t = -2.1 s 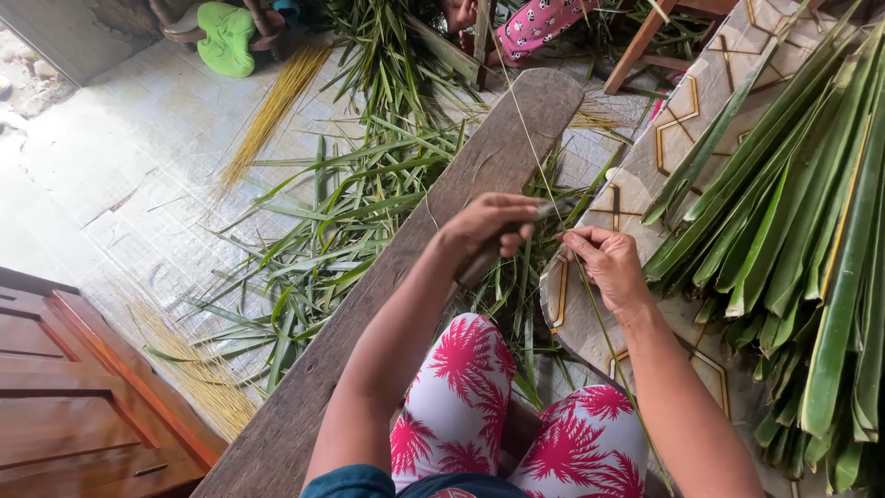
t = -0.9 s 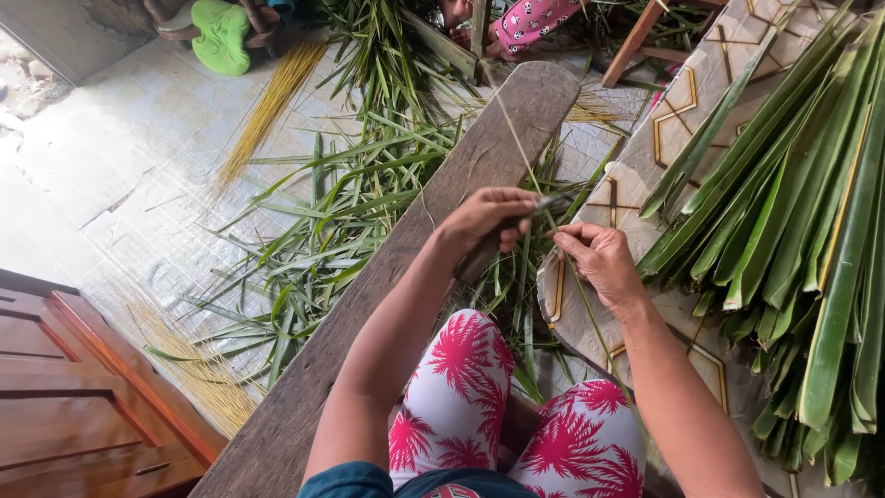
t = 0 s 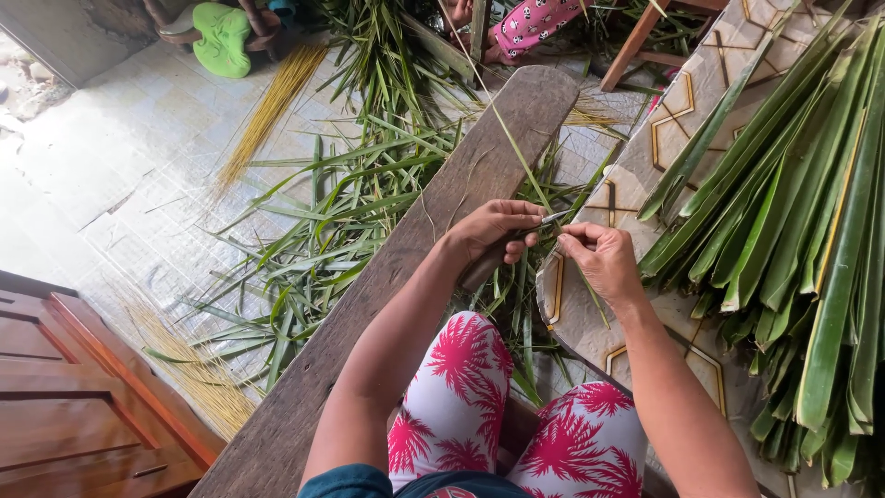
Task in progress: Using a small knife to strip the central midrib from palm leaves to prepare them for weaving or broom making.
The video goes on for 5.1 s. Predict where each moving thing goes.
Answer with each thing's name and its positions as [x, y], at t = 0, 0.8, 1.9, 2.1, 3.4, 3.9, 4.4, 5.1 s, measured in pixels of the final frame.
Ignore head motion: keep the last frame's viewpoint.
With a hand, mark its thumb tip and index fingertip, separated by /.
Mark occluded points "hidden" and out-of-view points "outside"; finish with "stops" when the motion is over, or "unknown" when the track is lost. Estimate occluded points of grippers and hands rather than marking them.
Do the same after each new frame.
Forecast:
small knife with wooden handle: [514, 245] [446, 215] [514, 245] [524, 249] [405, 185] [514, 241] [481, 223] [417, 188]
thin palm leaf midrib: [531, 177] [488, 174] [539, 161] [544, 159] [508, 201] [532, 155] [508, 162] [509, 176]
left hand: [536, 217]/[544, 211] [469, 171]/[477, 163] [539, 214]/[550, 205] [547, 219]/[557, 210] [397, 142]/[401, 125] [536, 210]/[548, 199] [503, 184]/[513, 174] [412, 138]/[415, 130]
right hand: [561, 242]/[558, 232] [544, 251]/[541, 243] [571, 226]/[566, 228] [574, 225]/[567, 232] [551, 247]/[543, 251] [566, 226]/[559, 230] [558, 235]/[553, 238] [560, 239]/[555, 240]

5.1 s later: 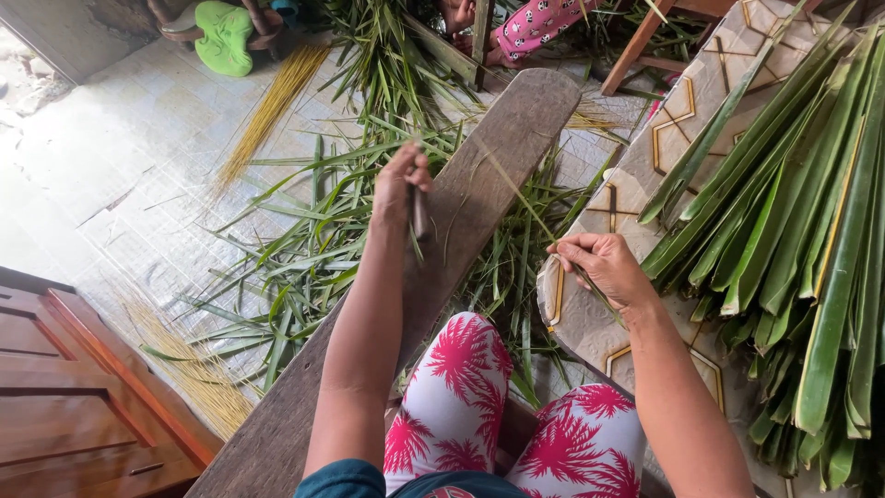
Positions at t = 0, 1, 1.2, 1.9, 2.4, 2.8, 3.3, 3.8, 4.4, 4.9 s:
small knife with wooden handle: [418, 194] [437, 198] [436, 196] [500, 228] [490, 217] [530, 256] [495, 230] [453, 209] [523, 254] [520, 249]
thin palm leaf midrib: [509, 183] [485, 186] [509, 174] [507, 144] [492, 142] [520, 139] [500, 151] [479, 164] [542, 128] [535, 127]
left hand: [413, 144]/[416, 136] [436, 151]/[436, 142] [435, 149]/[437, 137] [515, 190]/[522, 180] [499, 177]/[506, 164] [553, 229]/[562, 220] [514, 195]/[522, 187] [462, 161]/[464, 152] [550, 227]/[560, 216] [547, 223]/[558, 214]
right hand: [559, 245]/[554, 246] [550, 255]/[542, 257] [559, 241]/[554, 242] [563, 238]/[558, 238] [564, 243]/[560, 240] [573, 236]/[569, 240] [560, 243]/[555, 243] [554, 251]/[549, 252] [581, 225]/[575, 229] [575, 230]/[569, 232]

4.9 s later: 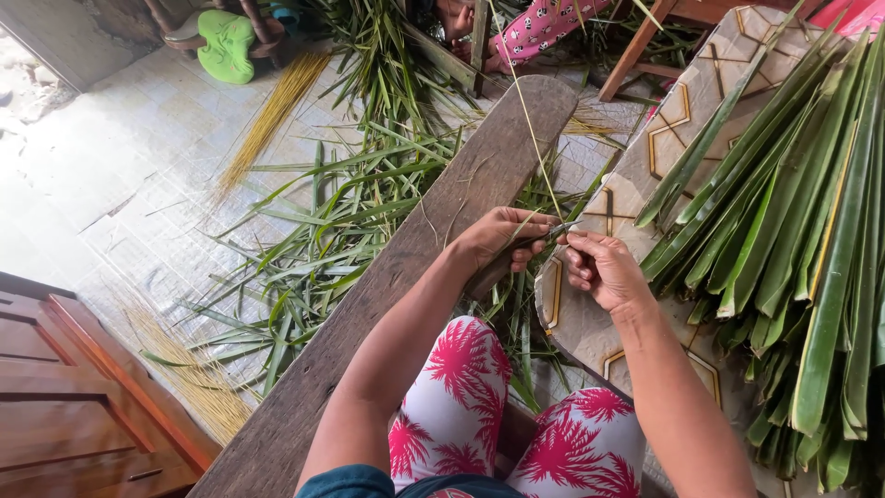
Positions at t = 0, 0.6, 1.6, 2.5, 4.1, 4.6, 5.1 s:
small knife with wooden handle: [517, 253] [473, 220] [500, 237] [519, 246] [394, 180] [397, 211] [415, 201]
thin palm leaf midrib: [531, 133] [486, 144] [506, 137] [506, 141] hidden hidden hidden
left hand: [544, 227]/[554, 218] [489, 178]/[494, 170] [522, 203]/[531, 195] [538, 217]/[546, 209] [358, 151]/[358, 148] [405, 177]/[389, 155] [441, 165]/[432, 182]
right hand: [571, 234]/[566, 236] [555, 247]/[547, 251] [564, 239]/[558, 239] [565, 233]/[560, 236] unknown

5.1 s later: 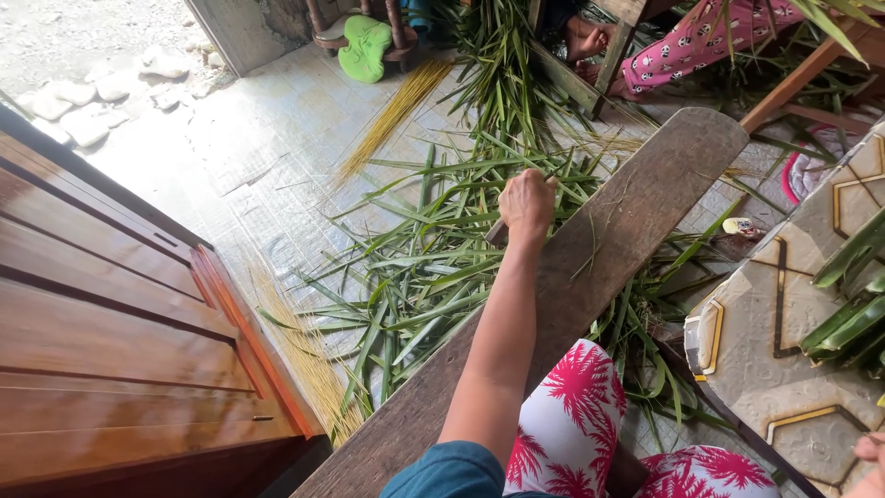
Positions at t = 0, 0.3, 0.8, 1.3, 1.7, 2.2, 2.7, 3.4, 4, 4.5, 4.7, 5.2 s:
small knife with wooden handle: [520, 214] [529, 214] [550, 196] [702, 293] [697, 296] [679, 286] [688, 286] [671, 317] [639, 290] [626, 276] [590, 245] [644, 294]
thin palm leaf midrib: hidden [857, 436] [835, 459] [876, 455] [854, 474] [838, 458] [818, 471] [755, 388] [733, 382] [723, 371] [735, 373] [730, 365]
left hand: [552, 182]/[541, 198] [561, 183]/[549, 162] [574, 189]/[587, 160] [738, 308]/[767, 294] [726, 299]/[751, 292] [704, 300]/[732, 287] [728, 290]/[745, 256] [701, 297]/[709, 295] [670, 270]/[681, 264] [652, 245]/[659, 234] [606, 213]/[611, 201] [669, 274]/[675, 270]
right hand: [867, 440]/[865, 430] [798, 397]/[816, 390] [753, 358]/[766, 357] [749, 313]/[749, 312] [743, 322]/[747, 320] [836, 412]/[857, 399] [769, 375]/[749, 373] [729, 343]/[727, 333] [713, 347]/[707, 335] [712, 347]/[705, 337] [718, 349]/[710, 340] [717, 342]/[716, 333]

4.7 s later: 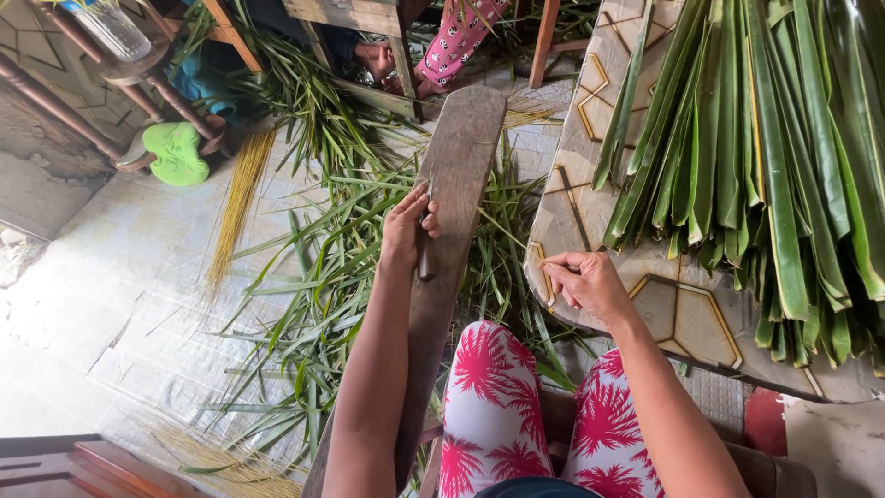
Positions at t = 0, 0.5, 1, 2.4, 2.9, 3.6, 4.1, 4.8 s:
small knife with wooden handle: [426, 230] [485, 250] [452, 241] [473, 248] [481, 263] [468, 255] [450, 241] [465, 271]
left hand: [423, 197]/[423, 184] [494, 224]/[497, 218] [456, 202]/[456, 193] [484, 221]/[492, 209] [499, 234]/[511, 220] [481, 219]/[491, 207] [451, 206]/[452, 194] [497, 248]/[491, 255]
right hand: [549, 269]/[542, 264] [547, 263]/[546, 256] [547, 265]/[543, 262] [552, 261]/[547, 260] [550, 258]/[548, 253] [551, 258]/[548, 254] [552, 258]/[548, 256] [553, 250]/[549, 249]

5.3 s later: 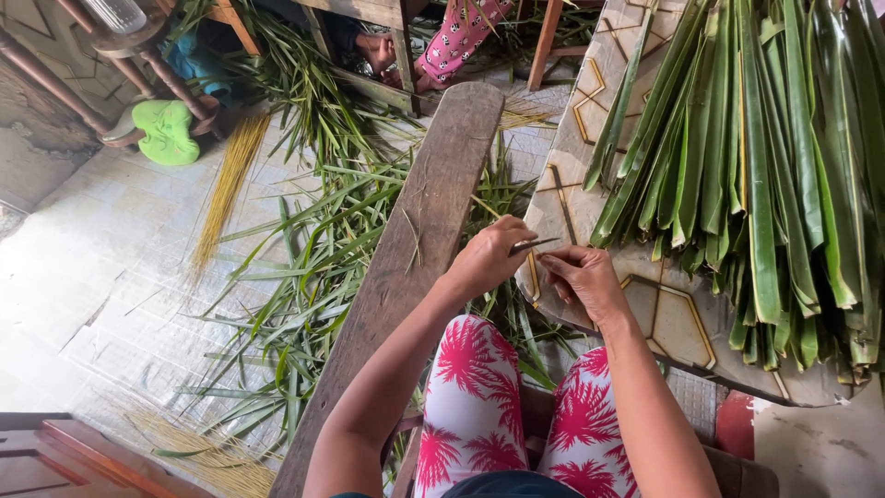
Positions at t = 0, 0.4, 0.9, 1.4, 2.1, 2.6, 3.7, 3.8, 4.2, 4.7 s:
small knife with wooden handle: [503, 253] [430, 224] [165, 342] outside [152, 492] [283, 283] [487, 269] [483, 269] [475, 271] [475, 274]
left hand: [528, 251]/[534, 237] [475, 201]/[473, 201] [174, 326]/[175, 331] outside [172, 477]/[169, 483] [292, 246]/[299, 241] [512, 244]/[510, 252] [505, 239]/[503, 250] [493, 240]/[495, 248] [492, 242]/[496, 249]
right hand: [543, 261]/[542, 258] [553, 258]/[551, 259] [559, 262]/[555, 261] [540, 249]/[537, 249] [555, 258]/[553, 258] [560, 270]/[556, 272] [604, 269]/[602, 260] [626, 265]/[625, 254] [599, 245]/[612, 237] [593, 237]/[613, 229]

